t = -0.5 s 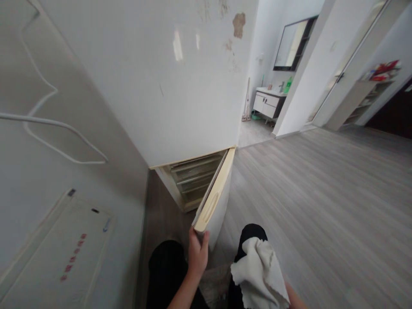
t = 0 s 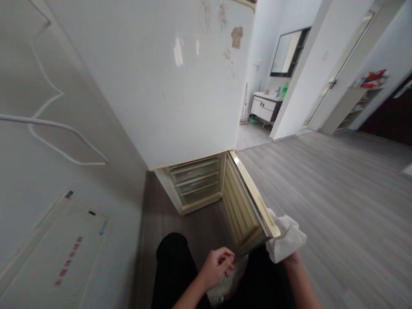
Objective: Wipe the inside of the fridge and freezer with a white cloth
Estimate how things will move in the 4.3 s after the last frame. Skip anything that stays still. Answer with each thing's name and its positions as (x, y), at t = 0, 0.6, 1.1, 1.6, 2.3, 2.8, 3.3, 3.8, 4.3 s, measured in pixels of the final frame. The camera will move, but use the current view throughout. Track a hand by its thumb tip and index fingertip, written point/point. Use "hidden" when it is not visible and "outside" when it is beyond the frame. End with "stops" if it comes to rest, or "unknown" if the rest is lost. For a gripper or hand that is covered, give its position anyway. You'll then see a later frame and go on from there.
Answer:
white freezer door with yellowed lining: (245, 206) (260, 196) (265, 195) (267, 194) (270, 194) (265, 190) (258, 185) stops
white cloth: (286, 238) (298, 192) (307, 185) (309, 182) (309, 184) (262, 178) (222, 172) (181, 185) (205, 178)
white plastic freezer drawer: (195, 170) (195, 170) (196, 166) (195, 174) (200, 182) stops
left hand: (232, 255)/(234, 260) (201, 201)/(201, 202) (187, 169)/(189, 169) (195, 187)/(196, 187) (200, 204)/(202, 202) (180, 195)/(181, 195) (187, 197)/(184, 194) (185, 199)/(184, 197) (185, 200)/(184, 198)
right hand: (286, 228)/(279, 223) (295, 195)/(298, 200) (305, 186)/(308, 194) (307, 182)/(310, 189) (308, 182)/(312, 190) unknown

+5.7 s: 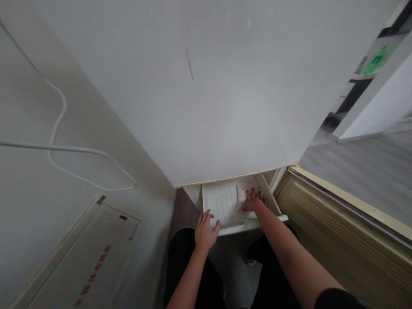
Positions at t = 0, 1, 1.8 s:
white cloth: (245, 201) (239, 199) (236, 197)
right hand: (241, 212)/(247, 190) (243, 212)/(237, 186) (234, 210)/(233, 185)

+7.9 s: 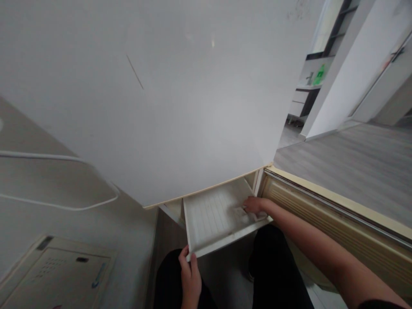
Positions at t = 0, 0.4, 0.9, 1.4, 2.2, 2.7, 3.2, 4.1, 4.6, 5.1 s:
white cloth: (248, 213) (240, 186) (258, 209) (182, 250) (234, 237) hidden hidden hidden (240, 241) (210, 286)
left hand: (190, 253)/(187, 246) (191, 253)/(188, 245) (191, 252)/(190, 246) (178, 262)/(189, 247) (188, 258)/(191, 246) (193, 257)/(194, 247) (197, 255)/(197, 252) (197, 257)/(198, 253) (207, 261)/(199, 248) (208, 268)/(198, 254)
right hand: (246, 208)/(245, 208) (247, 193)/(245, 189) (260, 217)/(258, 212) (184, 280)/(184, 265) (239, 238)/(243, 229) unknown

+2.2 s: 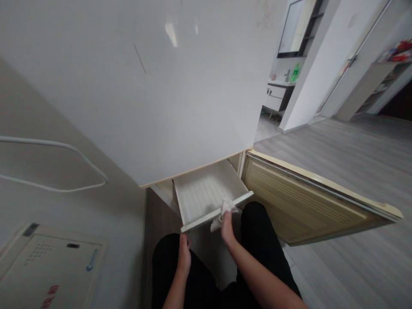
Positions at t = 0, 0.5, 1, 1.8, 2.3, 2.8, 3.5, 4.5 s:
white cloth: (222, 214) hidden hidden hidden (227, 215) (203, 252) (201, 238) (200, 250)
left hand: (182, 233)/(184, 226) (187, 232)/(187, 226) (191, 230)/(190, 230) (190, 231)/(191, 230) (200, 233)/(192, 226) (200, 239)/(191, 231) (196, 245)/(196, 243) (219, 248)/(221, 242)

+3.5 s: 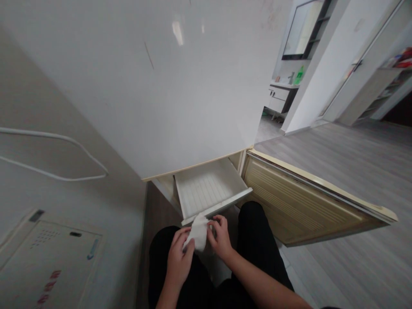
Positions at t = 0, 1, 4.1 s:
white cloth: (198, 233) (197, 244) hidden
left hand: (193, 239)/(194, 237) (216, 242)/(218, 237) (209, 230)/(214, 229)
right hand: (209, 231)/(207, 228) (206, 242)/(201, 245) unknown

